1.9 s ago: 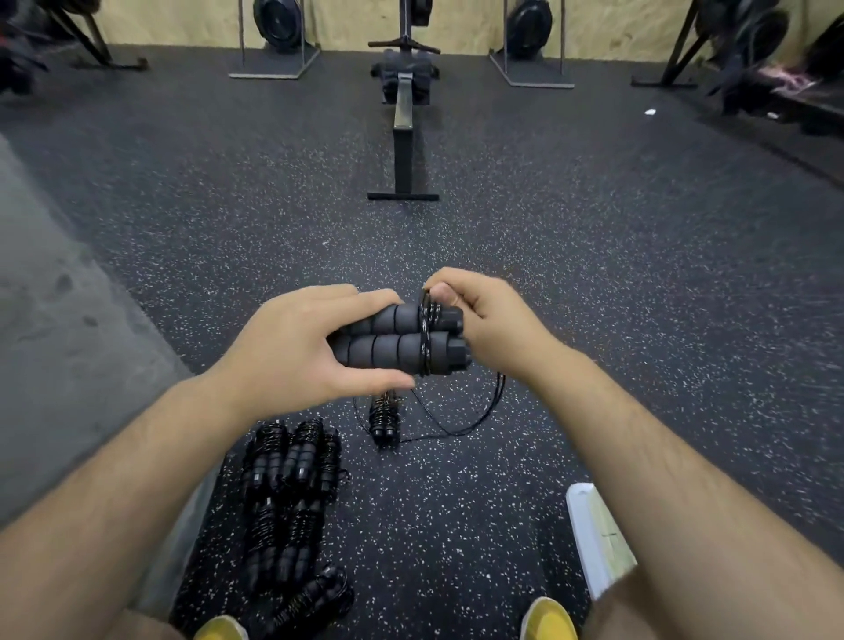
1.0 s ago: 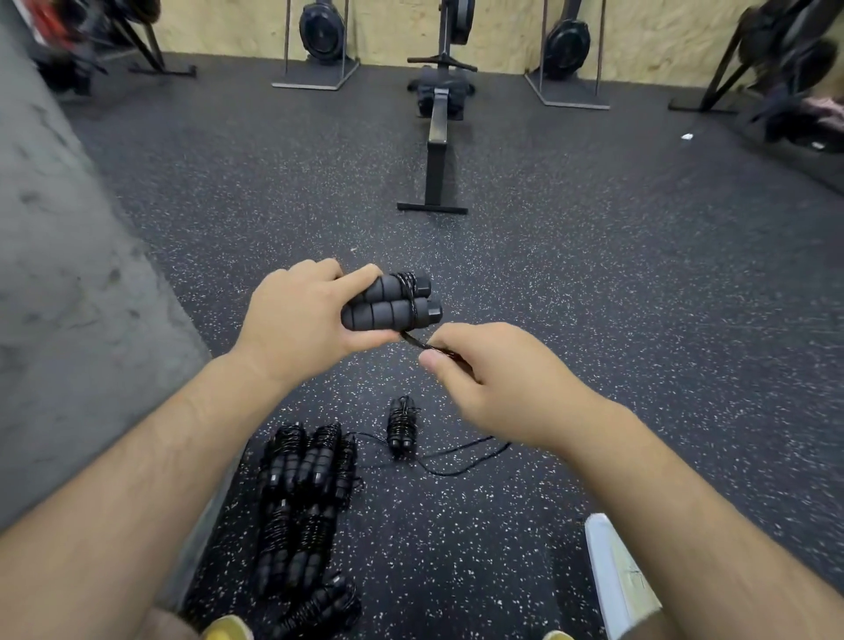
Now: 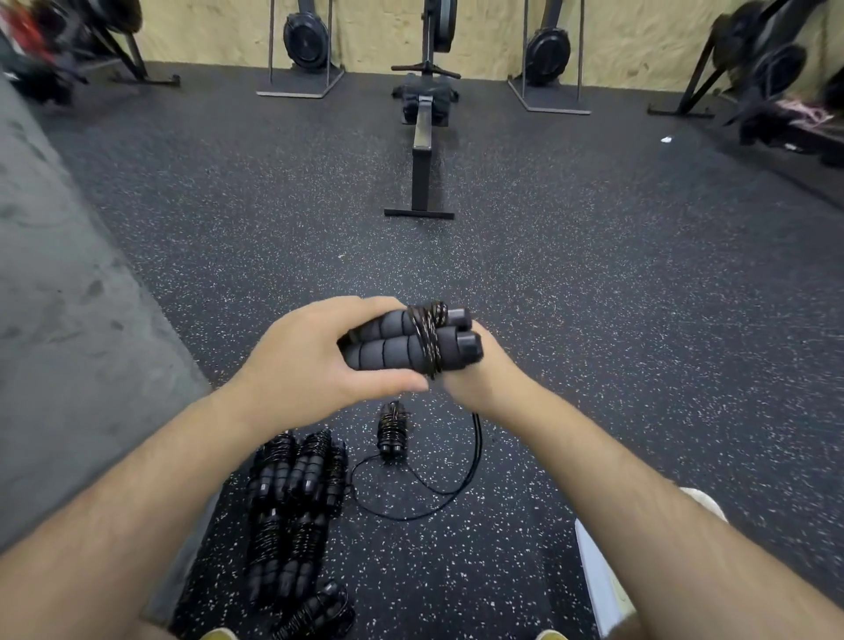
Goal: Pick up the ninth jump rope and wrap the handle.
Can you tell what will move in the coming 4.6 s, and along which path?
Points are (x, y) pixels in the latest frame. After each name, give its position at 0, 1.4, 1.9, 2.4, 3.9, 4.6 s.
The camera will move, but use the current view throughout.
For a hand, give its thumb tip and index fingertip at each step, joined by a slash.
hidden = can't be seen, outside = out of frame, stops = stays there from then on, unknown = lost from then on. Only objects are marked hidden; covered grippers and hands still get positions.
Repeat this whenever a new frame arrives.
black jump rope with foam handles: (409, 340) (438, 388) (391, 302) (367, 321) (358, 328) (446, 368)
left hand: (426, 387)/(414, 321) (440, 439)/(437, 364) (396, 348)/(380, 272) (374, 360)/(350, 292) (343, 370)/(337, 311) (425, 420)/(423, 350)
right hand: (422, 349)/(404, 350) (437, 325)/(443, 340) (395, 343)/(388, 369) (400, 373)/(398, 408) (413, 356)/(426, 372) (452, 388)/(446, 380)

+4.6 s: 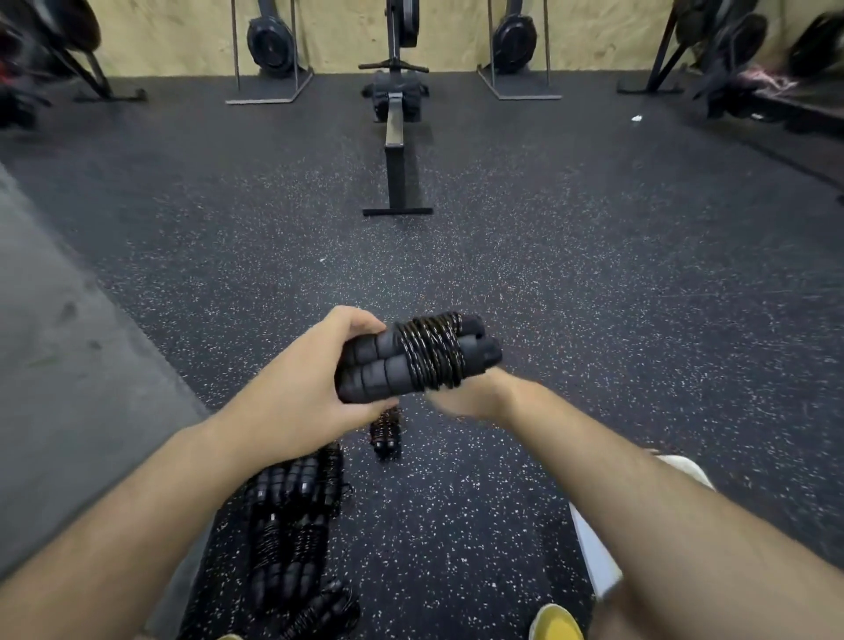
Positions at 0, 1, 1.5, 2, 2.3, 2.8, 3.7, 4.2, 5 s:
black jump rope with foam handles: (415, 358) (411, 403) (360, 290) (324, 277) (336, 287) (346, 283) stops
left hand: (396, 408)/(387, 341) (376, 423)/(376, 384) (379, 334)/(344, 310) (337, 288)/(329, 231) (336, 296)/(352, 251) (355, 324)/(362, 251) (350, 336)/(375, 255) (339, 336)/(369, 260) (364, 315)/(369, 261)
right hand: (424, 377)/(420, 370) (393, 343)/(393, 348) (383, 334)/(365, 334) (365, 326)/(355, 295) (363, 334)/(350, 290) (387, 308)/(381, 323) (367, 332)/(375, 337) (357, 336)/(350, 334) (374, 323)/(366, 330)

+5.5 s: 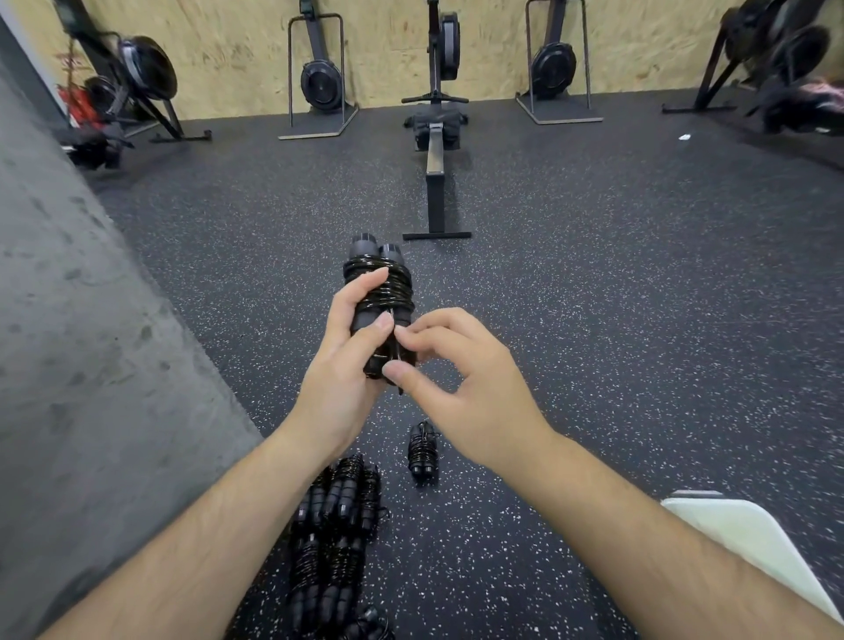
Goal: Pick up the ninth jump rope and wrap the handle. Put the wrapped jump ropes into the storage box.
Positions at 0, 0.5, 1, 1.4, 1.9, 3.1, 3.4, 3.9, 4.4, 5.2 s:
black jump rope with foam handles: (380, 303) (381, 308) (404, 332) (410, 387) (404, 516) (394, 556) stops
white plastic storage box: (752, 552) (752, 552) (752, 552) (752, 552) (752, 552) (752, 552) (752, 552) (752, 552) (736, 591) (618, 417)
left hand: (389, 323)/(393, 278) (383, 311)/(382, 267) (421, 365)/(394, 297) (401, 414)/(390, 358) (394, 531)/(392, 498) (452, 481)/(470, 498) (583, 456)/(598, 472) (805, 629)/(794, 622) outside/(708, 627) (561, 482)/(555, 438)
right hand: (394, 364)/(397, 340) (397, 360)/(403, 337) (408, 350)/(416, 333) (417, 395)/(424, 383) (408, 520)/(417, 504) (466, 485)/(455, 472) (607, 458)/(584, 421) outside/(823, 624) outside (622, 547)/(654, 539)

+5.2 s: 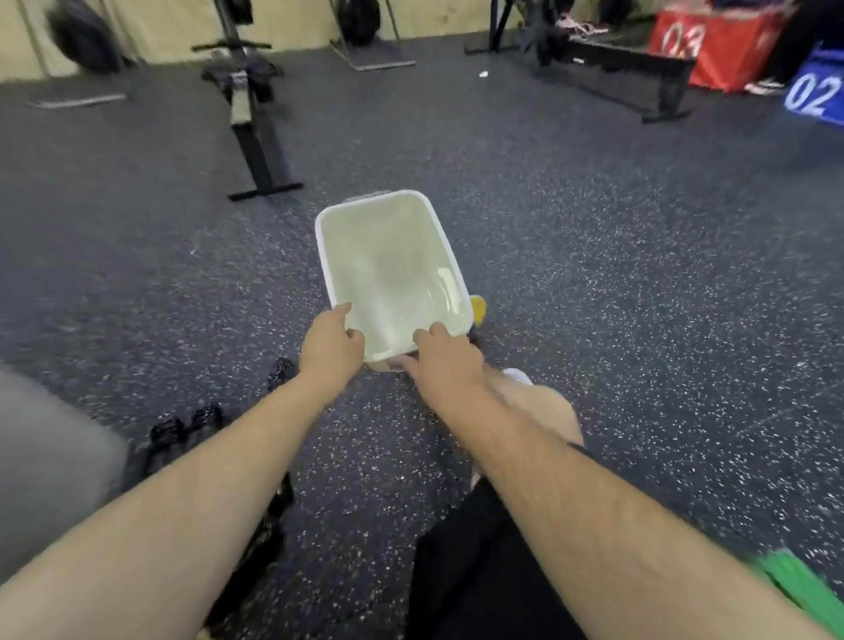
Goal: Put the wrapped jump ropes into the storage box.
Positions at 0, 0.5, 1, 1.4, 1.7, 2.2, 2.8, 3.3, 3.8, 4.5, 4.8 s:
black jump rope with foam handles: (281, 375) (281, 375) (281, 375) (281, 375) (279, 372) (282, 399) (320, 465) (324, 460) stops
black jump rope with foam handles: (240, 557) (240, 557) (240, 557) (240, 557) (240, 557) (240, 557) (240, 557) (240, 557) (243, 558) (247, 559) (222, 525)
white plastic storage box: (392, 274) (340, 468) (337, 481) stops
left hand: (347, 330)/(343, 301) (290, 515)/(289, 481) (279, 483)/(275, 469) (275, 397)/(274, 388) (283, 384)/(272, 385) (274, 404)/(273, 384) (287, 497)/(278, 471) (284, 504)/(278, 468) (265, 506)/(258, 489) (241, 578)/(233, 534) (226, 544)/(211, 508)
right hand: (393, 355)/(421, 347) (324, 552)/(349, 548) (308, 461)/(315, 458) (276, 393)/(282, 389) (282, 385)/(291, 383) (296, 400)/(271, 364) (331, 476)/(331, 450) (340, 463)/(329, 447) (270, 487)/(264, 475) (251, 541)/(238, 520) (236, 540)/(216, 488)

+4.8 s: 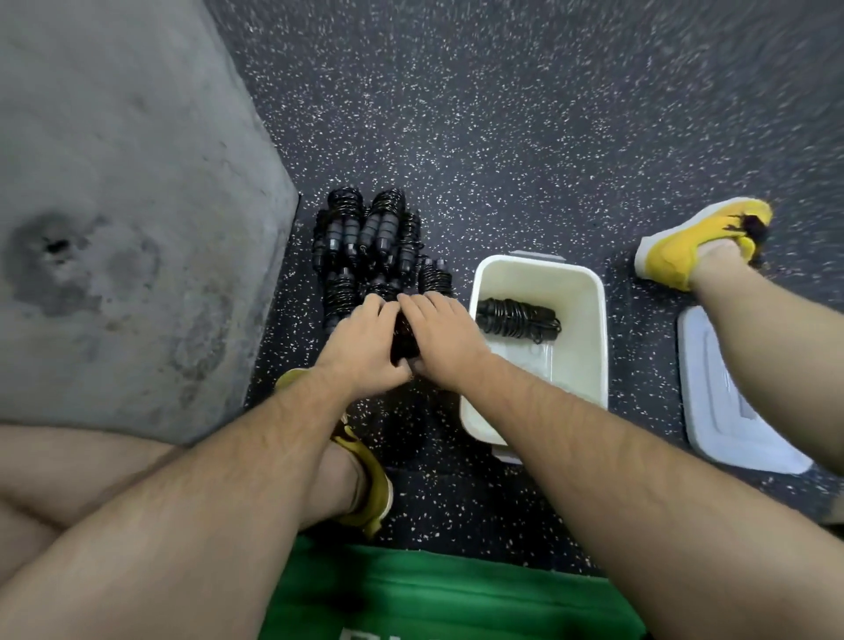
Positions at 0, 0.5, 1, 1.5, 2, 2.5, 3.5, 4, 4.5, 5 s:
black jump rope with foam handles: (435, 280) (435, 280) (435, 280) (435, 280) (435, 280) (429, 276) (519, 366) (501, 398) (501, 392) (511, 395)
black jump rope with foam handles: (404, 338) (507, 334) (501, 354) (500, 351) (515, 348) stops
left hand: (408, 363)/(396, 314) (488, 357)/(501, 299) (484, 362)/(476, 301) (482, 363)/(474, 303) (439, 318)/(426, 285) (405, 318)/(403, 286) (486, 335)/(479, 301) (480, 363)/(473, 307) (480, 361)/(472, 307) (424, 330)/(411, 314)
right hand: (412, 360)/(406, 295) (525, 364)/(518, 301) (525, 377)/(511, 333) (527, 380)/(515, 342) (453, 288)/(449, 268) (422, 304)/(419, 291) (529, 395)/(537, 359) (509, 426)/(513, 391) (516, 418)/(508, 370) (451, 331)/(442, 303)

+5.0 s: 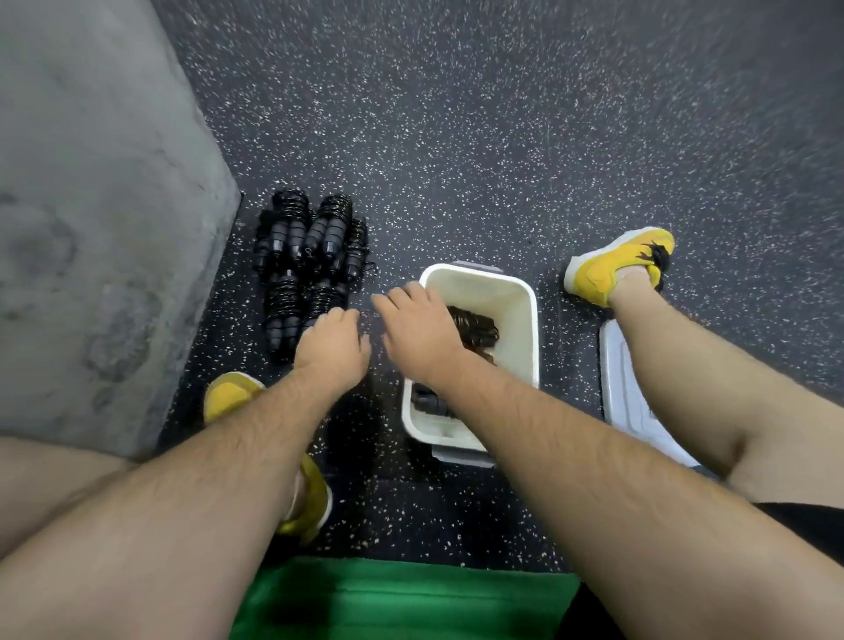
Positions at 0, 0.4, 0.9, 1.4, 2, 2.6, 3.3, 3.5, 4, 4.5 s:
black jump rope with foam handles: (323, 302) (319, 309) (325, 298) (419, 300) (454, 310) (448, 306) stops
black jump rope with foam handles: (282, 314) (282, 314) (282, 314) (282, 314) (282, 314) (282, 314) (282, 294) (280, 304) (377, 301) (460, 341)
left hand: (366, 332)/(354, 318) (318, 345)/(299, 323) (323, 309)/(307, 313) (408, 299)/(410, 275) (413, 330)/(416, 300) (404, 303)/(404, 275) (281, 304)/(257, 293) (290, 315)/(271, 323) (398, 286)/(390, 266) (409, 326)/(397, 290)
right hand: (393, 333)/(385, 306) (330, 333)/(339, 306) (320, 315)/(346, 303) (434, 325)/(431, 266) (456, 331)/(465, 295) (442, 293)/(446, 271) (290, 311)/(294, 295) (291, 322)/(297, 301) (396, 311)/(376, 246) (465, 360)/(478, 312)

